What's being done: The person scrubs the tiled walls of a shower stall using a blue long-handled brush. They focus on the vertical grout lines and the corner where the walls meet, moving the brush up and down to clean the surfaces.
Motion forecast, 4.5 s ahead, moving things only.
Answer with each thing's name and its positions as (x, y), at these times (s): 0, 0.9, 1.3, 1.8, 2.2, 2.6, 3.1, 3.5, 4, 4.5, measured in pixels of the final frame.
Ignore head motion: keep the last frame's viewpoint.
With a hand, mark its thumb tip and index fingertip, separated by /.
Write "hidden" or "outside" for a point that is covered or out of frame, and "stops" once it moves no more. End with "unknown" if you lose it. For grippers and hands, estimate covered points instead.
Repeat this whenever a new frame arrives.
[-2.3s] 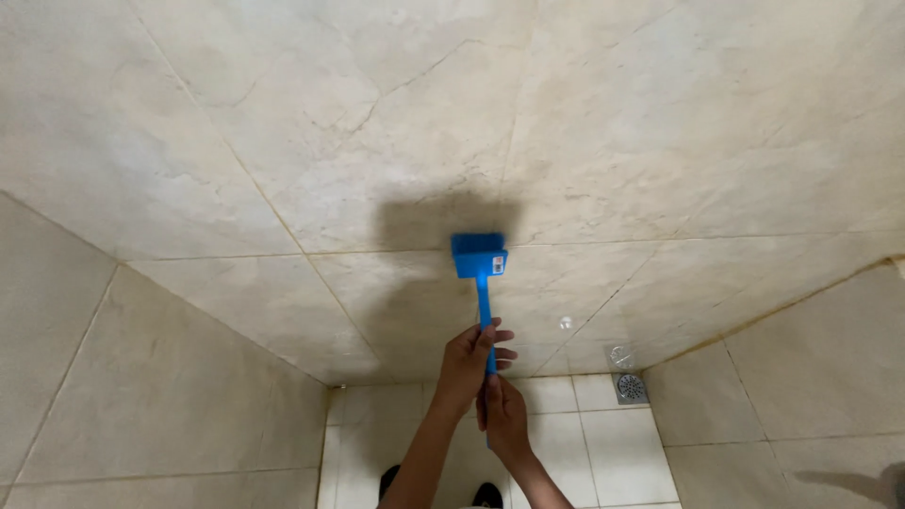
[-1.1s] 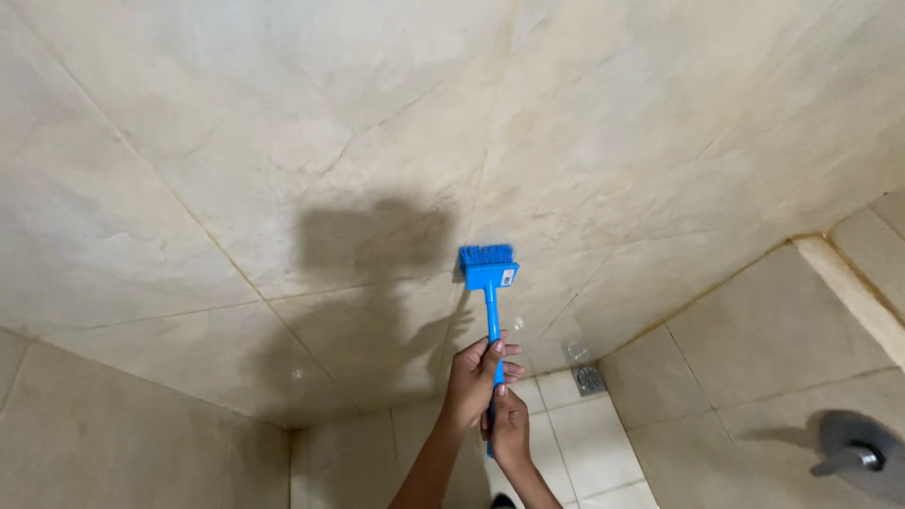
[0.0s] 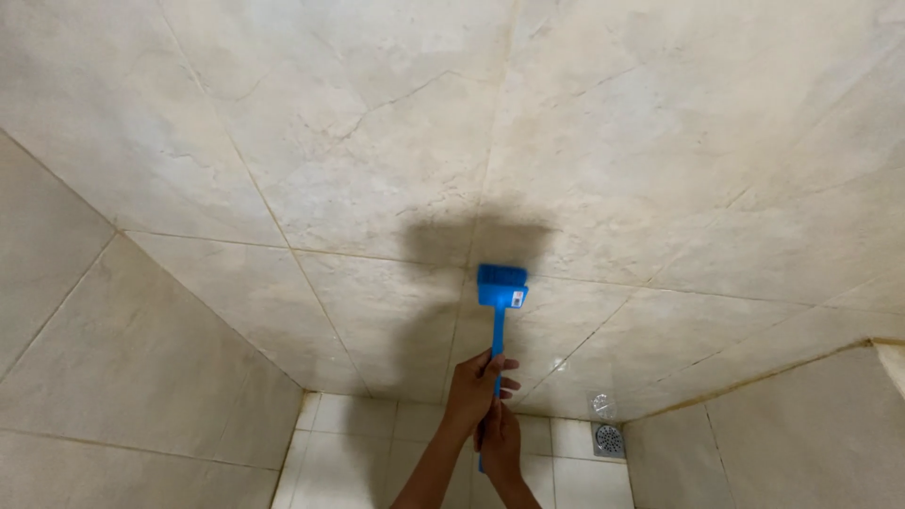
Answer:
blue long-handled scrub brush: (498, 331) (509, 344) (493, 349) (486, 350) (491, 339) (481, 343) (483, 339) (485, 336) (495, 336) (502, 344)
left hand: (501, 355)/(512, 359) (512, 371)/(520, 369) (495, 376)/(501, 368) (489, 373)/(496, 366) (493, 363)/(501, 361) (485, 365)/(493, 364) (487, 361)/(492, 351) (488, 361)/(494, 350) (497, 361)/(505, 353) (503, 368)/(510, 364)

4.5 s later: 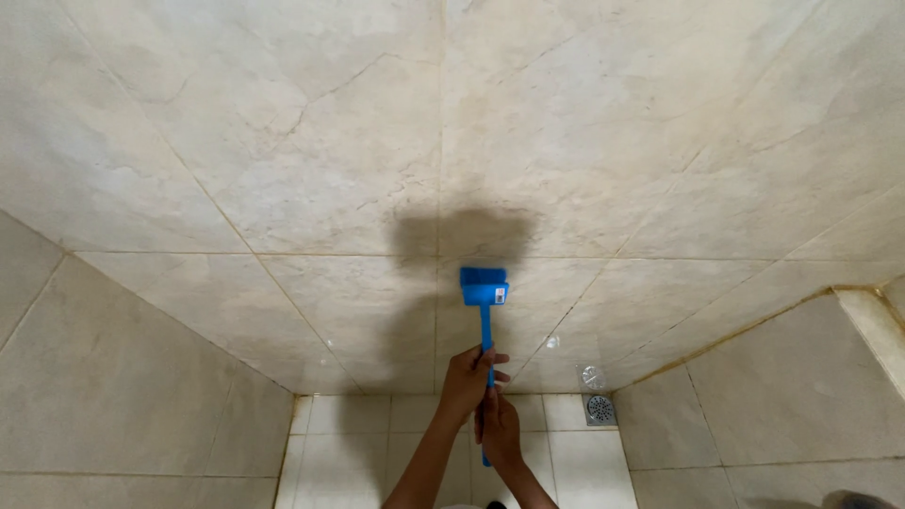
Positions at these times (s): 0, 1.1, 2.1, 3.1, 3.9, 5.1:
blue long-handled scrub brush: (486, 327) (521, 333) (528, 328) (540, 337) (540, 338) (552, 335)
left hand: (490, 350)/(497, 346) (527, 354)/(531, 348) (534, 351)/(544, 352) (546, 357)/(553, 359) (547, 358)/(554, 358) (559, 356)/(565, 357)
right hand: (493, 389)/(477, 411) (531, 392)/(517, 413) (535, 392)/(520, 417) (545, 396)/(529, 417) (548, 396)/(535, 418) (561, 393)/(545, 414)

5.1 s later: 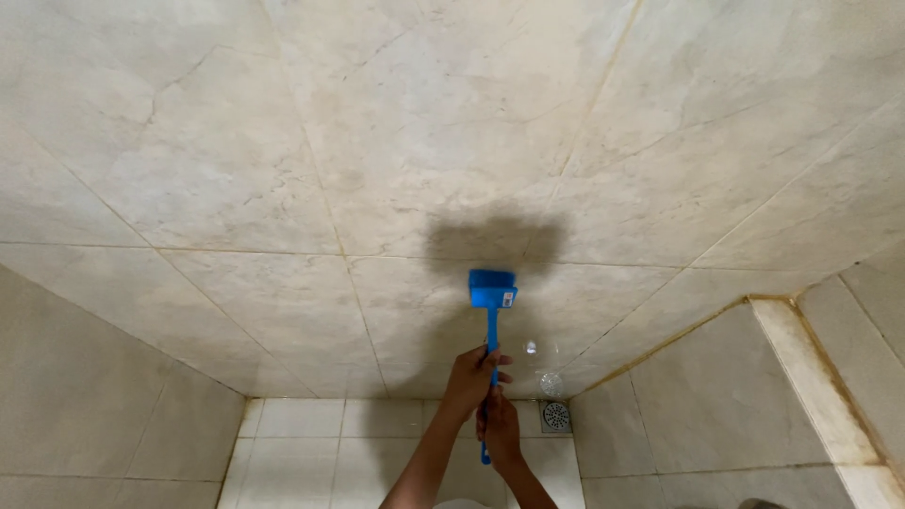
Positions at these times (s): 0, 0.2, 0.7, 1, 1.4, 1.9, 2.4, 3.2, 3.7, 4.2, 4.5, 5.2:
blue long-handled scrub brush: (492, 329) (501, 318) (501, 315) (496, 313) (494, 300) (491, 302) (484, 299) (481, 302) (472, 308) (494, 299) (503, 311) (502, 316)
left hand: (495, 351)/(503, 352) (504, 343)/(511, 340) (503, 341)/(511, 342) (501, 339)/(507, 328) (498, 329)/(505, 316) (494, 330)/(500, 317) (490, 326)/(497, 313) (485, 328)/(492, 318) (477, 332)/(487, 329) (500, 325)/(506, 312) (507, 335)/(511, 324) (507, 341)/(513, 334)
right hand: (497, 388)/(481, 409) (506, 380)/(488, 401) (503, 378)/(488, 397) (501, 377)/(488, 395) (501, 368)/(485, 386) (496, 369)/(481, 388) (492, 366)/(477, 384) (486, 368)/(468, 387) (479, 372)/(463, 392) (502, 367)/(484, 385) (508, 375)/(490, 397) (506, 378)/(488, 400)

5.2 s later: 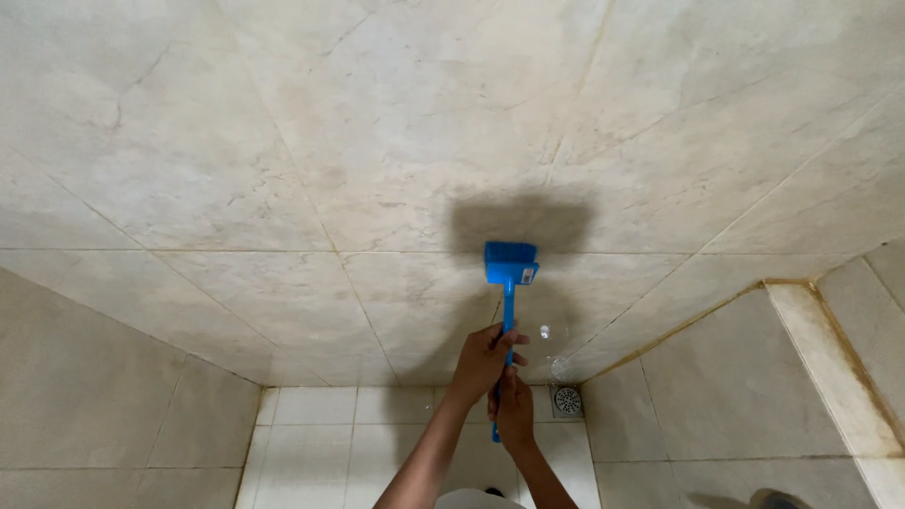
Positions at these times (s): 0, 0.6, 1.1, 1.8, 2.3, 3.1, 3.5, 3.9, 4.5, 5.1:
blue long-handled scrub brush: (508, 307) (492, 335) (476, 339) (466, 332) (467, 300) (473, 311) (476, 333) (495, 330) (517, 313) (559, 303)
left hand: (512, 332)/(519, 324) (498, 353)/(505, 358) (484, 355)/(491, 364) (470, 344)/(479, 350) (471, 322)/(479, 312) (477, 333)/(485, 325) (480, 350)/(488, 352) (498, 351)/(507, 347) (524, 331)/(530, 326) (567, 322)/(568, 314)
right hand: (511, 369)/(493, 391) (500, 387)/(486, 413) (487, 387)/(474, 415) (472, 379)/(463, 406) (475, 361)/(461, 386) (480, 369)/(464, 397) (480, 381)/(465, 408) (499, 381)/(483, 406) (522, 362)/(507, 387) (558, 358)/(548, 377)

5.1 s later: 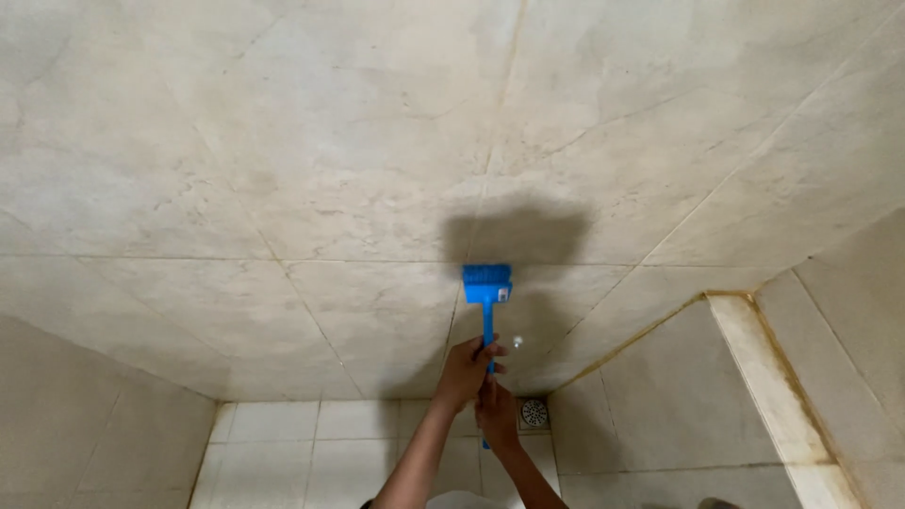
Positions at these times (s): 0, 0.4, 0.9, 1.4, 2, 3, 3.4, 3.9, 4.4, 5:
blue long-handled scrub brush: (488, 324) (492, 314) (489, 328) (474, 344) (478, 338) (492, 276) (491, 302) (505, 296) (515, 294) (491, 296)
left hand: (493, 345)/(497, 336) (497, 338)/(503, 340) (494, 348)/(499, 342) (480, 360)/(487, 359) (484, 354)/(489, 359) (497, 302)/(506, 296) (495, 325)/(500, 315) (511, 319)/(517, 307) (520, 318)/(524, 310) (488, 336)/(488, 318)
right hand: (486, 381)/(478, 400) (493, 370)/(483, 397) (479, 383)/(483, 380) (479, 386)/(469, 417) (481, 385)/(468, 415) (497, 337)/(477, 363) (493, 358)/(477, 384) (506, 350)/(489, 378) (515, 349)/(497, 379) (493, 352)/(477, 379)

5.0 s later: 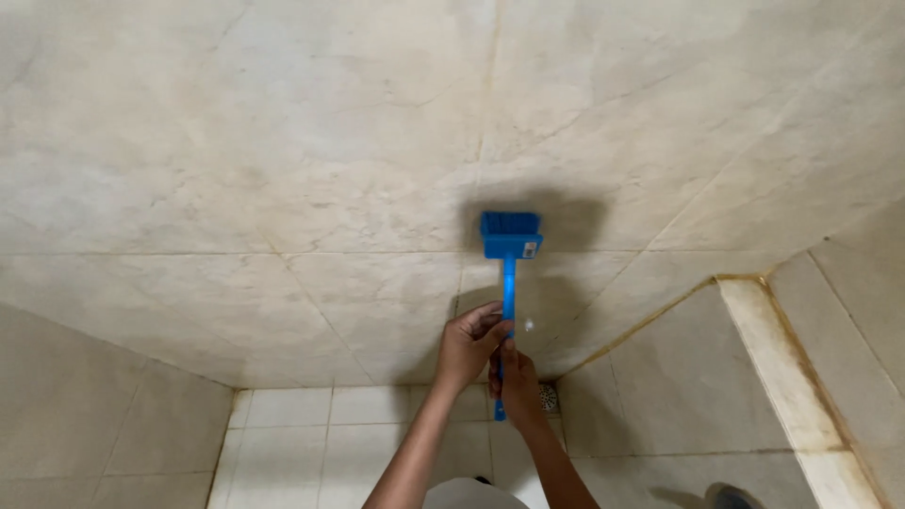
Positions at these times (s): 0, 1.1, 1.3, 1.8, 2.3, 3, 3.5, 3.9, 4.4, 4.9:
blue long-handled scrub brush: (509, 284) (499, 293) (505, 269) (488, 251) (440, 278) (410, 267) (408, 270) (408, 259) (398, 281) (369, 288)
left hand: (506, 324)/(506, 306) (487, 340)/(495, 342) (490, 367)/(493, 370) (472, 359)/(477, 349) (433, 381)/(438, 375) (406, 378)/(413, 365) (407, 373)/(408, 373) (410, 370)/(418, 363) (407, 378)/(415, 378) (377, 383)/(383, 383)
right hand: (511, 341)/(495, 368) (500, 344)/(485, 361) (501, 321)/(486, 336) (478, 288)/(461, 282) (429, 307)/(417, 310) (404, 295)/(393, 301) (403, 296)/(393, 307) (397, 288)/(389, 301) (388, 305)/(380, 316) (362, 311)/(356, 329)

